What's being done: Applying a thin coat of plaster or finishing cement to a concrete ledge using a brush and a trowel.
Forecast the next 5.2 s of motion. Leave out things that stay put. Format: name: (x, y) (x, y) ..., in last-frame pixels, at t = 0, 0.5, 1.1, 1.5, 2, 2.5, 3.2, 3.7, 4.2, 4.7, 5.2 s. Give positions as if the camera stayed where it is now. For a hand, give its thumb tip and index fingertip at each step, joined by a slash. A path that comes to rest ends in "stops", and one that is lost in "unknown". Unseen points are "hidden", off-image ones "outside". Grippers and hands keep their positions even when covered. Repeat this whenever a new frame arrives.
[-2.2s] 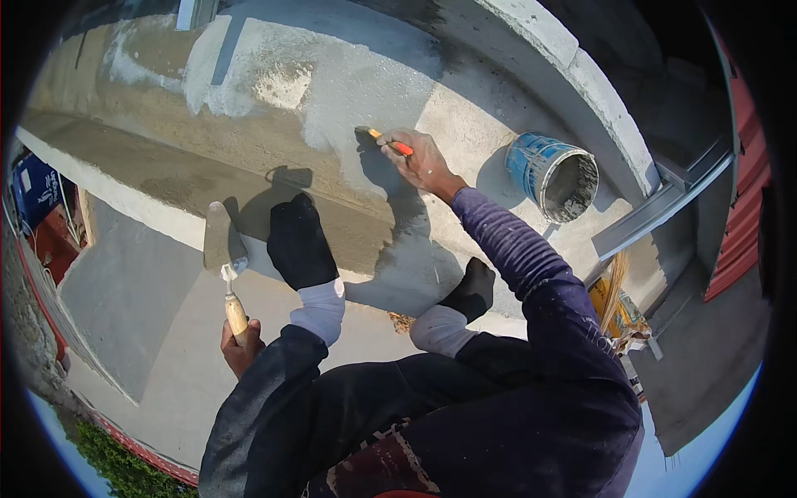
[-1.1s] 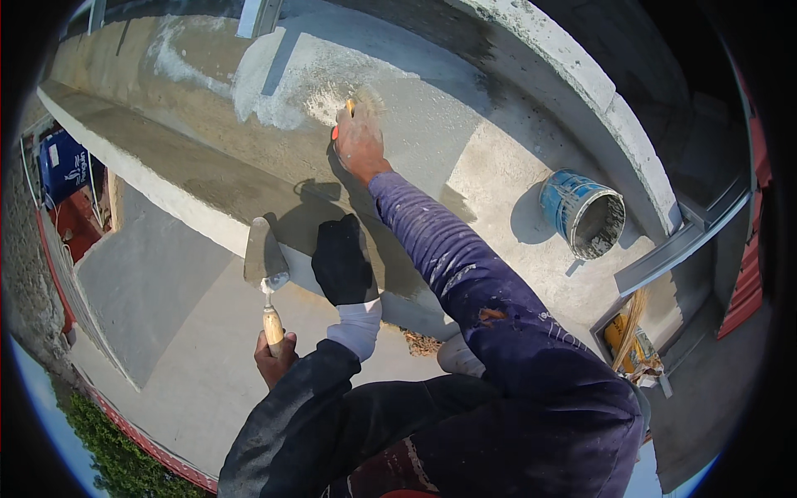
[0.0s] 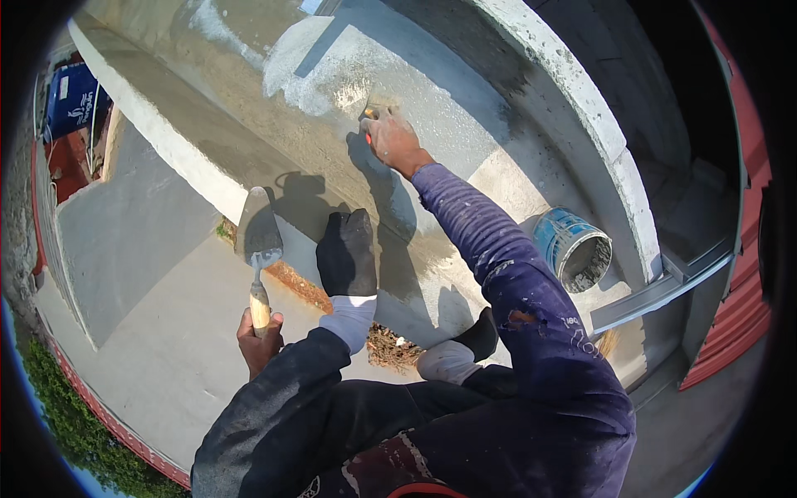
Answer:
paintbrush with yellow and red handle: (370, 117) (603, 217) (574, 243) (560, 243) (570, 239) (571, 235) (573, 245) (574, 253) (585, 248) (641, 272) (382, 98)
steel trowel with wooden handle: (258, 258) (271, 238) (282, 191) (285, 200) (284, 203) (286, 206) (271, 199) (270, 198) (211, 168) (152, 135) (168, 109)
left hand: (277, 313)/(269, 319) (323, 247)/(323, 245) (278, 254)/(269, 254) (285, 260)/(273, 261) (283, 264)/(273, 264) (286, 268)/(275, 267) (277, 260)/(270, 259) (298, 248)/(290, 249) (250, 202)/(247, 211) (188, 148)/(177, 163) (195, 132)/(176, 139)
right hand: (372, 129)/(369, 122) (605, 229)/(601, 223) (572, 245)/(573, 238) (559, 245)/(559, 242) (567, 245)/(567, 243) (570, 245)/(571, 239) (575, 253)/(576, 248) (575, 256)/(574, 256) (588, 251)/(588, 249) (653, 285)/(653, 276) (396, 94)/(396, 94)

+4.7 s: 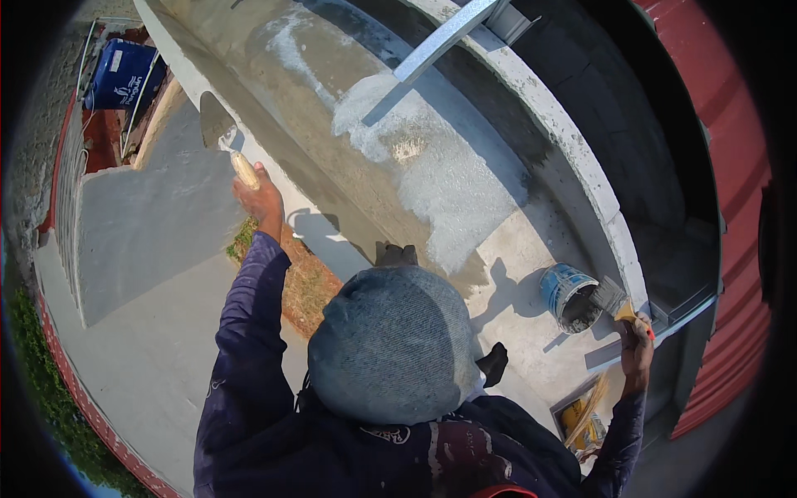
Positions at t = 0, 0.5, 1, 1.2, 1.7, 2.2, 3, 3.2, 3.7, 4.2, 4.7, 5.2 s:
paintbrush with yellow and red handle: (624, 310) (429, 160) (414, 169) (380, 184) (378, 169) (368, 148) (406, 156) (468, 133) (479, 157) (462, 188) (371, 159) (374, 167)
steel trowel with wooden handle: (227, 142) (245, 124) (240, 124) (239, 123) (242, 123) (242, 122) stops
left hand: (259, 164)/(243, 175) (267, 153)/(247, 153) (267, 153)/(240, 154) stops
right hand: (634, 320)/(635, 313) (441, 159)/(440, 159) (420, 184)/(418, 175) (394, 195)/(389, 187) (393, 176)/(387, 169) (381, 156)/(375, 150) (414, 168)/(412, 162) (462, 147)/(462, 143) (472, 168)/(472, 164) (455, 197)/(458, 195) (379, 170)/(378, 165) (382, 179)/(379, 172)

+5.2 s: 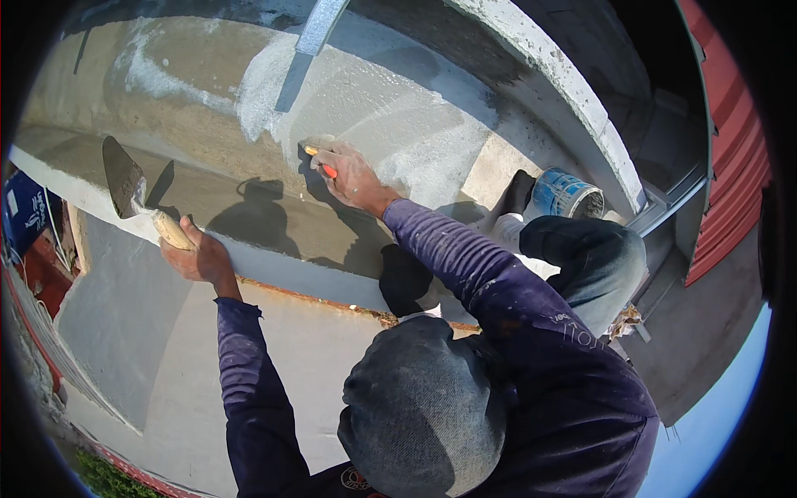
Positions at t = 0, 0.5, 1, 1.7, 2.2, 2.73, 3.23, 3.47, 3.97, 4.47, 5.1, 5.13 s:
paintbrush with yellow and red handle: (315, 154) (365, 118) (494, 129) (450, 168) (492, 145) (497, 123) (319, 194) (367, 137) (372, 144) (454, 176) (414, 188) (388, 181)
right hand: (330, 164)/(324, 158) (368, 138)/(362, 128) (481, 139)/(482, 134) (454, 188)/(451, 179) (489, 162)/(488, 156) (485, 138)/(485, 130) (318, 200)/(319, 195) (367, 144)/(372, 142) (367, 159)/(371, 155) (449, 185)/(452, 182) (423, 201)/(425, 200) (398, 194)/(399, 193)

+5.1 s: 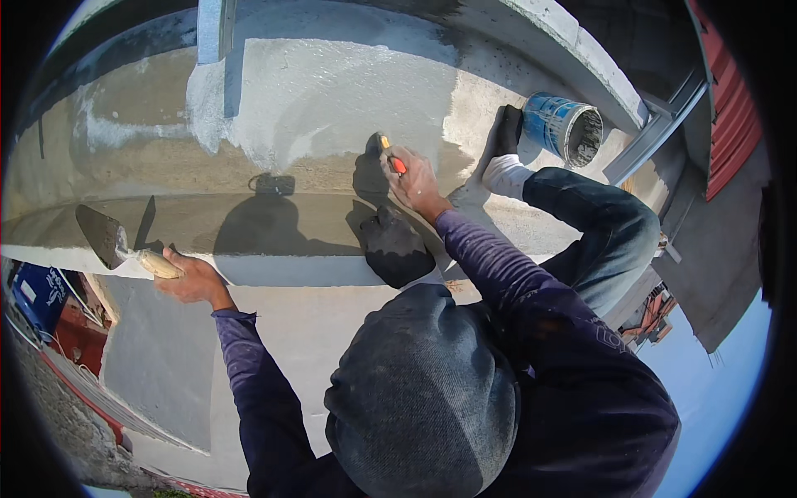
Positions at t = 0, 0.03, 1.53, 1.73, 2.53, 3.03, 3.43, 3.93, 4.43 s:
paintbrush with yellow and red handle: (387, 148) (357, 148) (392, 159) (470, 178) (458, 165) (274, 152) (390, 48) (402, 41) (223, 166)
right hand: (401, 159)/(402, 158) (371, 160)/(373, 158) (410, 178)/(408, 170) (462, 190)/(463, 186) (445, 163)/(446, 169) (287, 154)/(290, 152) (373, 60)/(382, 58) (398, 34)/(398, 40) (236, 170)/(238, 163)

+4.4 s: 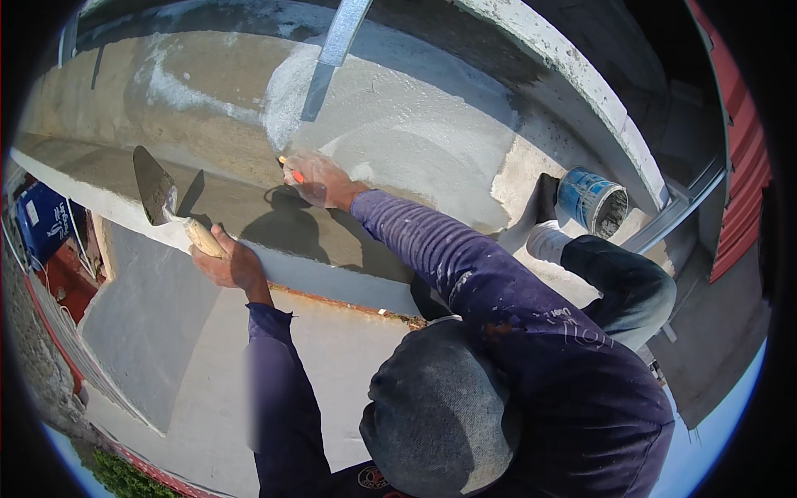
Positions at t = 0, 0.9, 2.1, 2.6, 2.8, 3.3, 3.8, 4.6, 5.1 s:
paintbrush with yellow and red handle: (286, 166) (289, 195) (310, 191) (381, 104) (318, 197) (283, 169) (270, 173) (464, 95) (331, 94)
right hand: (299, 174)/(301, 167) (297, 199)/(301, 193) (319, 181)/(315, 177) (387, 124)/(381, 118) (331, 185)/(331, 183) (295, 165)/(300, 163) (290, 169)/(283, 168) (452, 101)/(454, 101) (329, 118)/(325, 114)

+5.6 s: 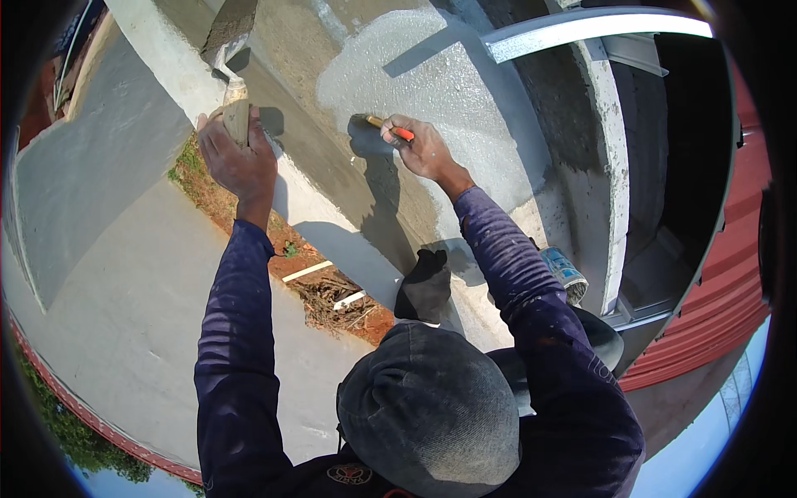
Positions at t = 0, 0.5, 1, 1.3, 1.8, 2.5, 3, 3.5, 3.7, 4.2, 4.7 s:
paintbrush with yellow and red handle: (381, 124) (396, 80) (431, 65) (318, 110) (535, 129) (458, 122) (507, 141) (498, 159) (451, 204) (473, 212) (501, 209)
steel trowel with wooden handle: (224, 63) (225, 62) (225, 62) (226, 63) (226, 60) (223, 58) (218, 57) (213, 53) (212, 54) (209, 49) (203, 50)
left hand: (260, 106)/(229, 112) (260, 107)/(228, 113) (260, 106)/(226, 109) (259, 107)/(224, 110) (260, 108)/(226, 110) (255, 105)/(221, 106) (254, 102)/(222, 104) (249, 102)/(214, 106) (248, 102)/(212, 108) (242, 100)/(207, 106) (235, 100)/(202, 110)
right hand: (400, 124)/(403, 121) (409, 101)/(409, 96) (432, 85)/(428, 80) (339, 115)/(338, 113) (529, 131)/(530, 131) (458, 139)/(456, 139) (491, 154)/(492, 154) (482, 178)/(484, 173) (467, 203)/(467, 203) (480, 226)/(479, 220) (502, 222)/(501, 222)

